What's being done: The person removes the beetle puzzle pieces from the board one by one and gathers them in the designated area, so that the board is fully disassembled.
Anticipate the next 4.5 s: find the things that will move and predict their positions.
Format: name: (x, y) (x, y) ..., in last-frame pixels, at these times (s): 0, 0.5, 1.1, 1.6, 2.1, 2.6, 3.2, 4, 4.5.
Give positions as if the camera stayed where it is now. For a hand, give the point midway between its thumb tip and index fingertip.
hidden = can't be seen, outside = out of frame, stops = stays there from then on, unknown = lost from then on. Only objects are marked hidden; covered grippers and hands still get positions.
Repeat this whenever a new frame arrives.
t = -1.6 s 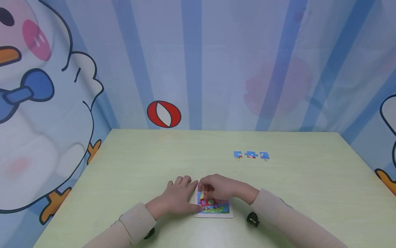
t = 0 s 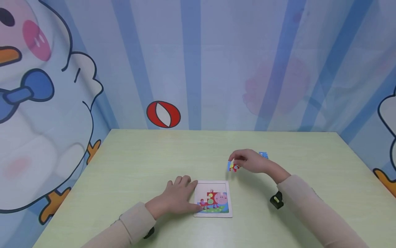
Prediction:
right hand: (229, 159) (233, 158) (235, 159) (235, 159) (235, 159) (232, 154) (218, 164) (210, 184) (210, 189)

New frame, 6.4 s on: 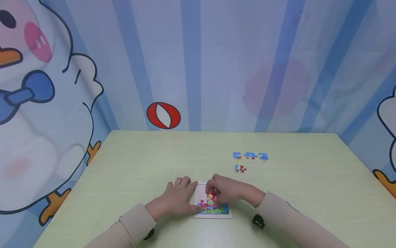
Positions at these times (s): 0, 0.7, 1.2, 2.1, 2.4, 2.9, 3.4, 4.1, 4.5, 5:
red spotted puzzle piece: (212, 198) (212, 198) (212, 197) (211, 198) (212, 196) (222, 187) (242, 175) (253, 168) stops
right hand: (209, 195) (209, 194) (210, 194) (210, 190) (211, 189) (220, 181) (237, 170) (247, 163) stops

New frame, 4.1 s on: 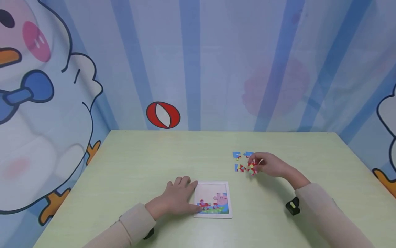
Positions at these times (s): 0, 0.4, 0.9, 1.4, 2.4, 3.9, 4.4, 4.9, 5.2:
right hand: (247, 163) (248, 162) (247, 162) (247, 163) (246, 159) (217, 187) (216, 191) (216, 194) (216, 195)

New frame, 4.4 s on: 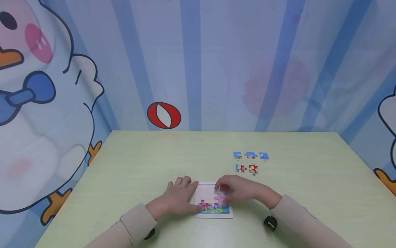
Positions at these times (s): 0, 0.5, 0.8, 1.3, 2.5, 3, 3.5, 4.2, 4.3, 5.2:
pink puzzle piece: (221, 198) (221, 197) (221, 197) (221, 197) (221, 197) (221, 197) (221, 197) (222, 196) (223, 195) (254, 167)
right hand: (217, 191) (217, 194) (217, 195) (217, 195) (217, 193) (218, 194) (218, 193) (219, 190) (220, 188) (246, 164)

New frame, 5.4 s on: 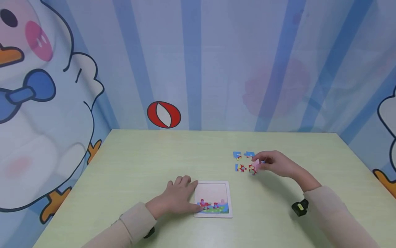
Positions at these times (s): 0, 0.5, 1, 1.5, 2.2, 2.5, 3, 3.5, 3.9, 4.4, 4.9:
pink puzzle piece: (257, 165) (265, 163) (268, 164) (267, 167) stops
right hand: (250, 161) (257, 158) (261, 159) (259, 162) (257, 163) (257, 163) (257, 163) (257, 163) (256, 159) (239, 160) (218, 174)

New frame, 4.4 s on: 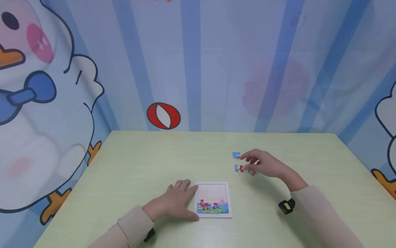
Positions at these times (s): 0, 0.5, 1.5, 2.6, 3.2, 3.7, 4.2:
right hand: (239, 160) (218, 175) (201, 197) (202, 202) (203, 201) (202, 199) (202, 196)

